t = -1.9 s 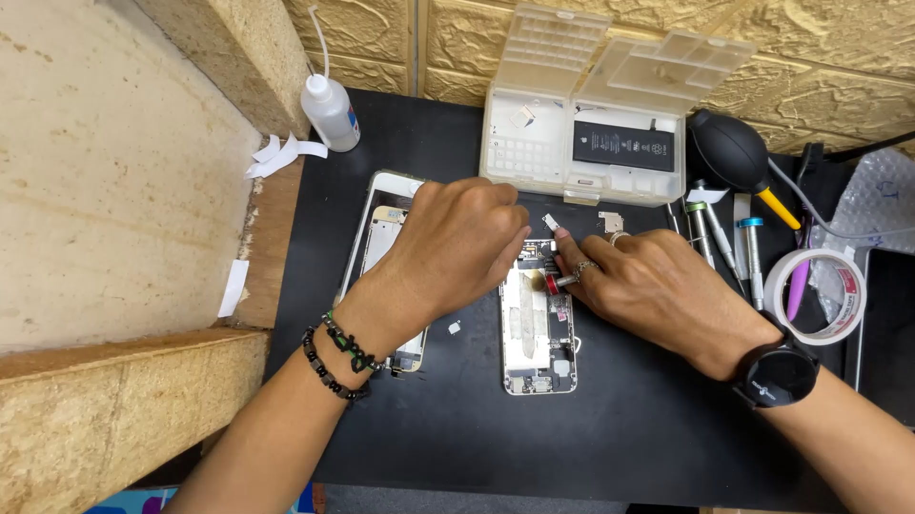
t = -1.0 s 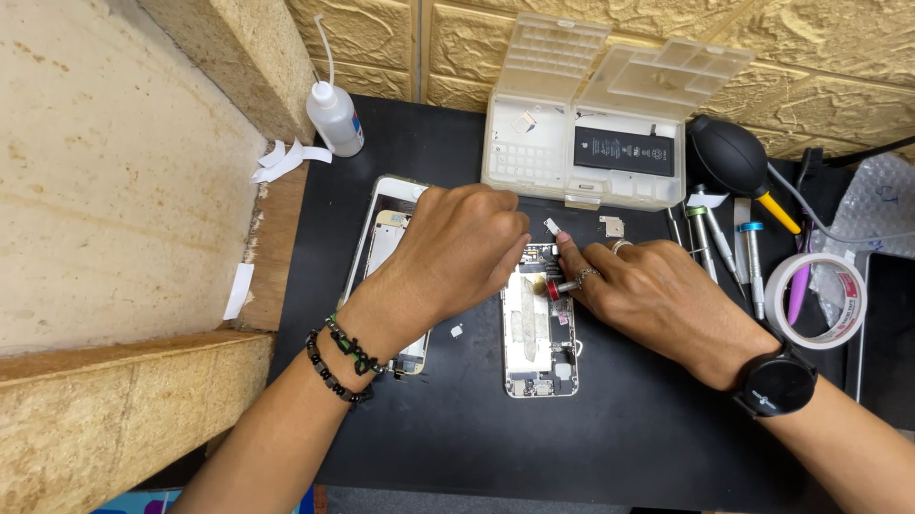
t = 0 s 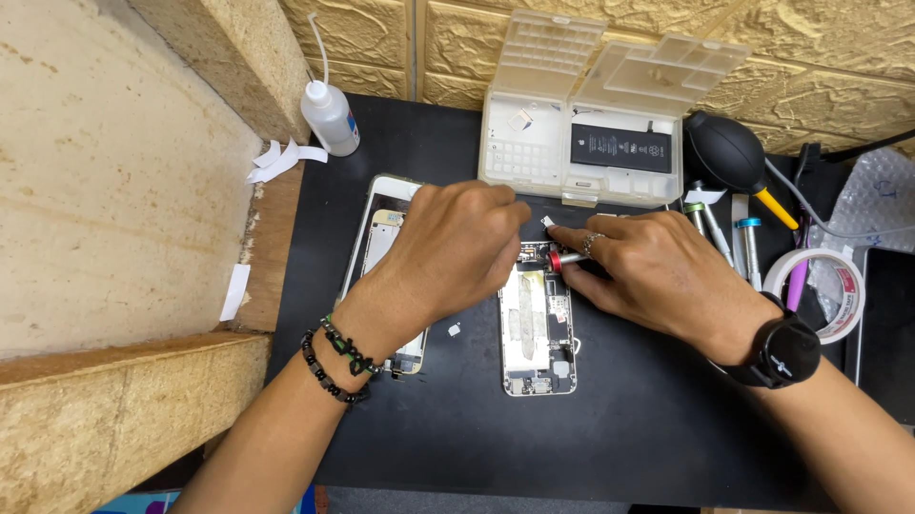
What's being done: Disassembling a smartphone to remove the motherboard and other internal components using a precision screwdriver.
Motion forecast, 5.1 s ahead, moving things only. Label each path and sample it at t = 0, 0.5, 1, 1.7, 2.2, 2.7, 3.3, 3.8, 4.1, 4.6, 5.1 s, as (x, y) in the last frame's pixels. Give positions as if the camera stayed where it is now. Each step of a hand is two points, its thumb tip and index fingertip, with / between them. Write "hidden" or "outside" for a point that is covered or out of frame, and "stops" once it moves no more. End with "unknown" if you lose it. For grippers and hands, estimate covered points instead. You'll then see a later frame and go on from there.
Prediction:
red-capped precision screwdriver: (572, 258) (572, 265) (564, 281) (561, 289) (561, 290) (562, 289) (591, 265) (579, 261) stops
left hand: (500, 226)/(490, 241) (496, 185)/(523, 177) (496, 239)/(479, 259) (498, 238)/(482, 258) (499, 245)/(479, 266) (497, 247)/(478, 268) (497, 244)/(478, 269) (495, 246)/(477, 268) (500, 245)/(479, 268) (499, 245)/(478, 269) (494, 230)/(475, 253)
right hand: (569, 267)/(551, 225) (568, 270)/(553, 225) (607, 261)/(557, 232) (609, 263)/(557, 235) (607, 264)/(556, 235) (605, 264)/(555, 233) (582, 273)/(561, 232) (577, 269)/(560, 234) (573, 268)/(564, 241) (574, 266)/(573, 249) (572, 267)/(558, 231)

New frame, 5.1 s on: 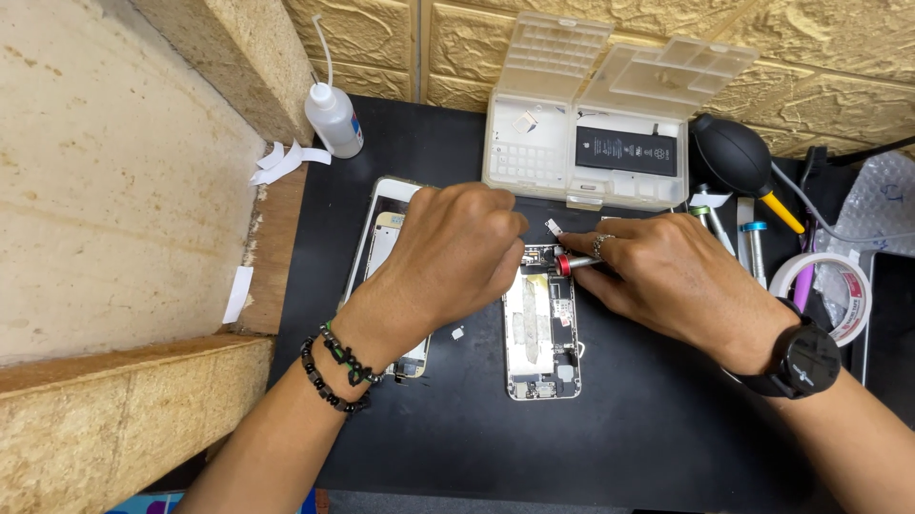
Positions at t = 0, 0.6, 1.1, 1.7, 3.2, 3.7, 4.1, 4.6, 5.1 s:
red-capped precision screwdriver: (582, 263) (570, 281) (565, 292) (570, 286) (579, 288) (496, 416) (484, 412) (494, 420) (610, 352)
left hand: (496, 234)/(477, 257) (500, 251)/(478, 271) (500, 254)/(481, 272) (500, 255)/(480, 273) (485, 225)/(467, 251) (477, 214)/(466, 246) (478, 211)/(468, 249) (477, 212)/(469, 248) (475, 220)/(464, 251)
right hand: (574, 271)/(561, 234) (605, 269)/(567, 240) (618, 272)/(565, 239) (617, 268)/(566, 236) (563, 255)/(567, 249) (517, 384)/(473, 356) (508, 375)/(464, 353) (514, 369)/(469, 359) (562, 326)/(567, 312)

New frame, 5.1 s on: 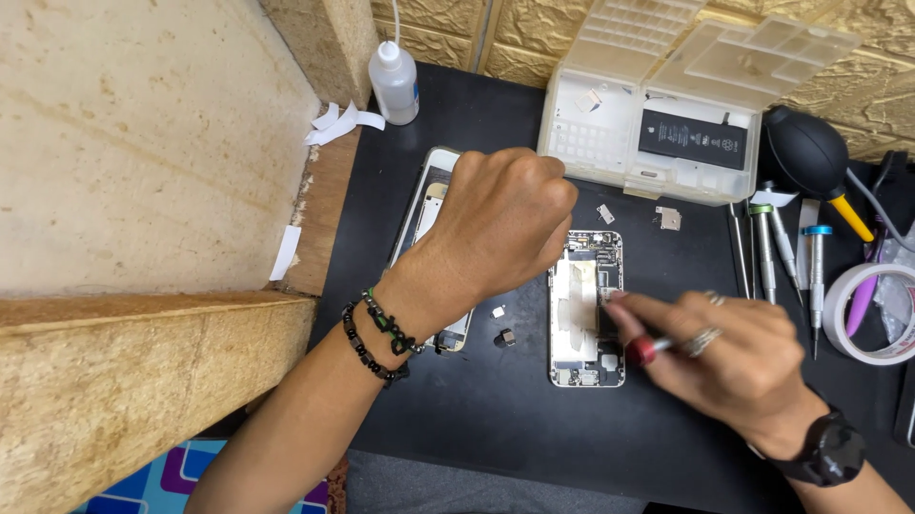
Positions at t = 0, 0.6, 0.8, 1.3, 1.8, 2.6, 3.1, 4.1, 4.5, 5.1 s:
red-capped precision screwdriver: (662, 346) (700, 235) (718, 224) (777, 204) (788, 197) (730, 201) (639, 237) (642, 231) (620, 234) (630, 231)
left hand: (527, 199)/(516, 230) (543, 234)/(530, 247) (565, 240)/(569, 243) (571, 248)/(563, 260) (574, 242)/(578, 249) (563, 245)/(573, 245) (558, 239)/(567, 242) (550, 229)/(552, 241) (548, 227)/(541, 244) (547, 234)/(536, 247)
right hand: (612, 315)/(619, 301) (701, 250)/(684, 228) (712, 233)/(701, 212) (765, 215)/(774, 193) (770, 206)/(776, 197) (726, 212)/(714, 192) (623, 245)/(627, 228) (630, 239)/(626, 221) (621, 238)/(617, 212) (621, 237)/(620, 217)

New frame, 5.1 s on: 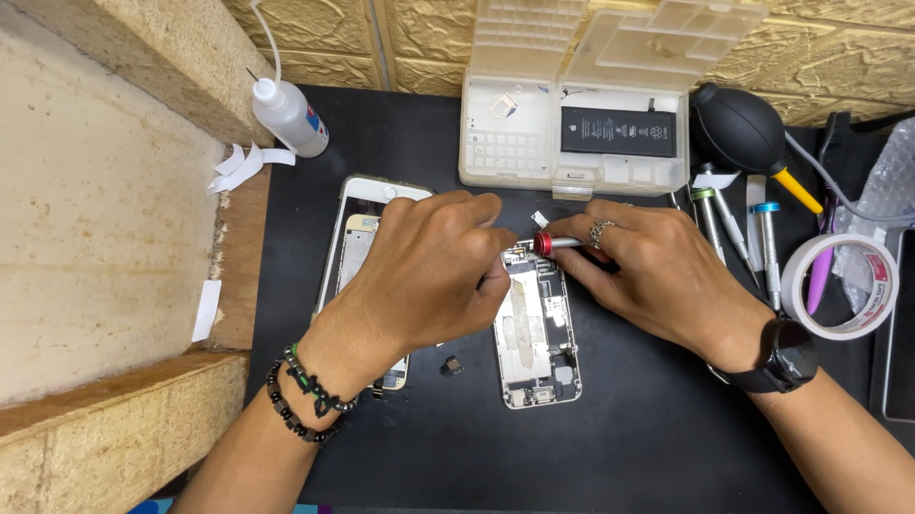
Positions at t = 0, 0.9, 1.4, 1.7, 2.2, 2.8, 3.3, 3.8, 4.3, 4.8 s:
red-capped precision screwdriver: (563, 243) (697, 219) (657, 265) (658, 275) (692, 294) (707, 289) (629, 262) (542, 261) (532, 286) (538, 281)
left hand: (475, 258)/(463, 274) (448, 179)/(475, 171) (528, 310)/(548, 243) (534, 360)/(559, 290) (552, 345)/(519, 357) (537, 347)/(556, 332) (503, 290)/(467, 270) (501, 287)/(462, 276) (495, 285)/(459, 278) (494, 278)/(461, 280)
right hand: (555, 250)/(552, 229) (699, 234)/(706, 173) (667, 278)/(652, 211) (666, 288)/(645, 241) (689, 304)/(734, 283) (669, 297)/(762, 273) (572, 299)/(588, 223) (531, 271)/(533, 252) (542, 275)/(534, 252) (536, 281)/(532, 258)

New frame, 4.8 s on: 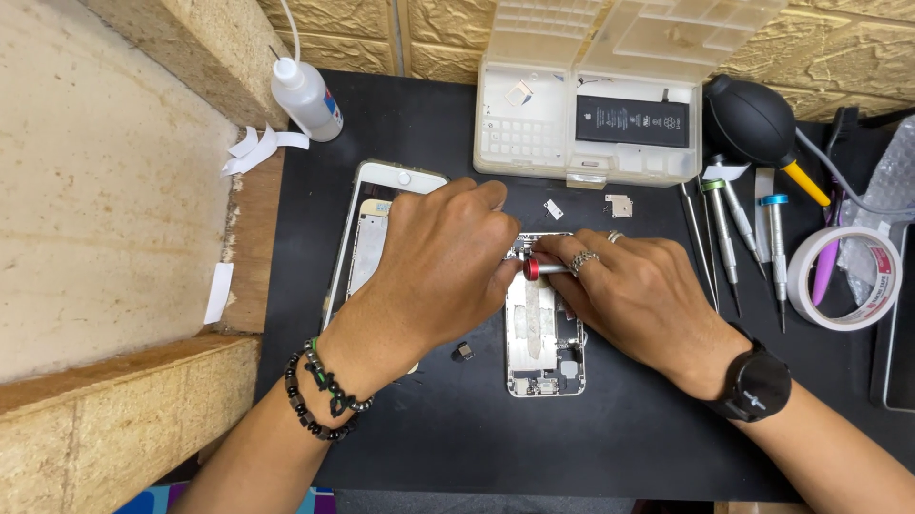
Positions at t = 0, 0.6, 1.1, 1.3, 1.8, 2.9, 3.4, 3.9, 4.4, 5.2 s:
red-capped precision screwdriver: (552, 268) (675, 194) (679, 191) (664, 192) (636, 201) (607, 226) (613, 222) (620, 219) stops
left hand: (507, 265)/(475, 266) (455, 266)/(486, 291) (491, 229)/(493, 256) (486, 195)/(503, 198) (478, 182)/(476, 213) (485, 189)/(468, 224) stops
right hand: (549, 268)/(546, 245) (675, 210)/(679, 151) (669, 199)/(755, 157) (653, 202)/(730, 166) (627, 209)/(696, 183) (576, 238)/(647, 219) (585, 234)/(660, 210) (608, 230)/(666, 205) (572, 242)/(671, 202) (590, 230)/(657, 195)

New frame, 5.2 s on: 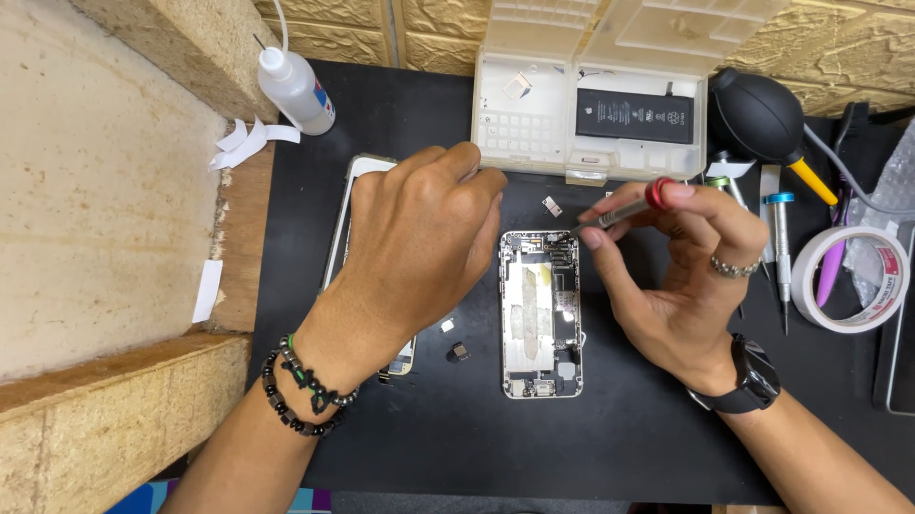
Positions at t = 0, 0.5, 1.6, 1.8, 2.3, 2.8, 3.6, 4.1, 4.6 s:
red-capped precision screwdriver: (619, 214) (609, 219) (583, 270) (550, 313) (520, 348) (524, 344) (673, 236) (725, 181) (682, 195)
left hand: (480, 191)/(460, 225) (481, 189)/(460, 224) (477, 184)/(465, 174) (481, 216)/(456, 216) (398, 473)/(448, 419) (443, 460)/(456, 404) (435, 451)/(456, 410) (503, 278)/(559, 285) (521, 241)/(541, 225)
right hand: (588, 228)/(658, 194) (573, 244)/(658, 201) (564, 296)/(652, 218) (530, 341)/(610, 269) (499, 382)/(567, 319) (498, 380)/(569, 321) (626, 232)/(762, 223) (689, 179)/(830, 151) (649, 198)/(769, 162)

